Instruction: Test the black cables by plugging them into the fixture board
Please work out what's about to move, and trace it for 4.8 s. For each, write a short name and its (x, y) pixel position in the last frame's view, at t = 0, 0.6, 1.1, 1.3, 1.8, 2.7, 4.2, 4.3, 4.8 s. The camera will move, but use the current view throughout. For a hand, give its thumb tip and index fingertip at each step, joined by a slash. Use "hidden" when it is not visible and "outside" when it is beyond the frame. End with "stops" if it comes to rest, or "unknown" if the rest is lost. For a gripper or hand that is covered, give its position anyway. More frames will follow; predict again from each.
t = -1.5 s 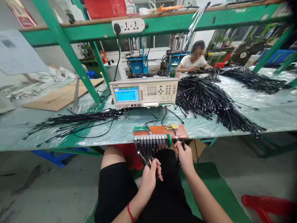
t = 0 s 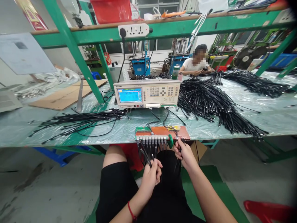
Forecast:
bundle of black cables: (153, 157) (160, 160) (155, 157) (156, 156) (155, 156) (155, 156) (152, 158) (152, 158) (156, 158)
left hand: (157, 158)/(161, 166) (165, 160)/(169, 167) (160, 158)/(161, 158) (158, 156)/(162, 159) (160, 158)/(161, 161) (159, 157)/(161, 162) (157, 157)/(160, 162) (156, 157)/(160, 162) (160, 157)/(162, 165)
right hand: (177, 137)/(176, 145) (164, 152)/(165, 156) (179, 141)/(175, 147) (179, 142)/(175, 147) (178, 141)/(175, 147) (178, 140)/(179, 148) (178, 138)/(179, 148) (178, 138)/(178, 147) (161, 157)/(162, 160)

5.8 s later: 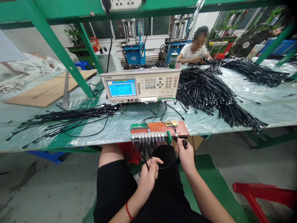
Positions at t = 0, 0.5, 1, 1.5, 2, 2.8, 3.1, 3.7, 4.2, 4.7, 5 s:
left hand: (154, 158)/(162, 163) (159, 161)/(165, 161) (152, 158)/(163, 159) (155, 158)/(158, 160) (156, 160)/(159, 164) (160, 162)/(163, 168) stops
right hand: (178, 138)/(179, 148) (178, 138)/(179, 147) (179, 136)/(176, 143) (176, 135)/(173, 140) (176, 135)/(175, 143) (178, 142)/(176, 138) (178, 142)/(177, 138) (178, 141)/(177, 138) (178, 140)/(177, 140) (178, 139)/(177, 145) (178, 139)/(177, 145)

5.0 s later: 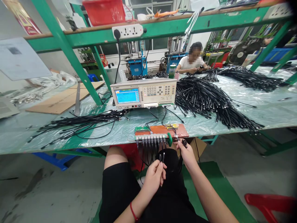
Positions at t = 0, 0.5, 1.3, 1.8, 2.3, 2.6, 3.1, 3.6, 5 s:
left hand: (163, 161)/(165, 168) (163, 161)/(165, 169) (159, 158)/(160, 169) (154, 156)/(158, 159) (155, 157)/(159, 162) stops
right hand: (178, 140)/(178, 146) (178, 140)/(178, 147) (158, 159)/(159, 159) (174, 145)/(170, 149) (178, 141)/(175, 148) (177, 141)/(175, 148) (177, 141)/(176, 149) stops

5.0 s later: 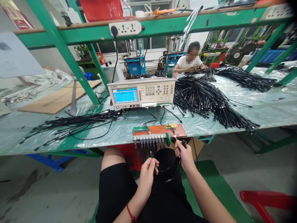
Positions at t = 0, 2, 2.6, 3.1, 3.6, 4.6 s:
bundle of black cables: (162, 165) (170, 172) (170, 172) (170, 172) (169, 172) (156, 165)
left hand: (155, 158)/(158, 164) (174, 178)/(177, 168) (173, 178)/(177, 168) (174, 177)/(177, 168) (161, 169)/(167, 170) (149, 157)/(152, 152)

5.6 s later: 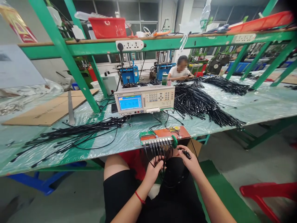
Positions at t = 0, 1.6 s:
left hand: (164, 160)/(164, 157) (171, 171)/(172, 175)
right hand: (179, 151)/(179, 149) (165, 159)/(163, 166)

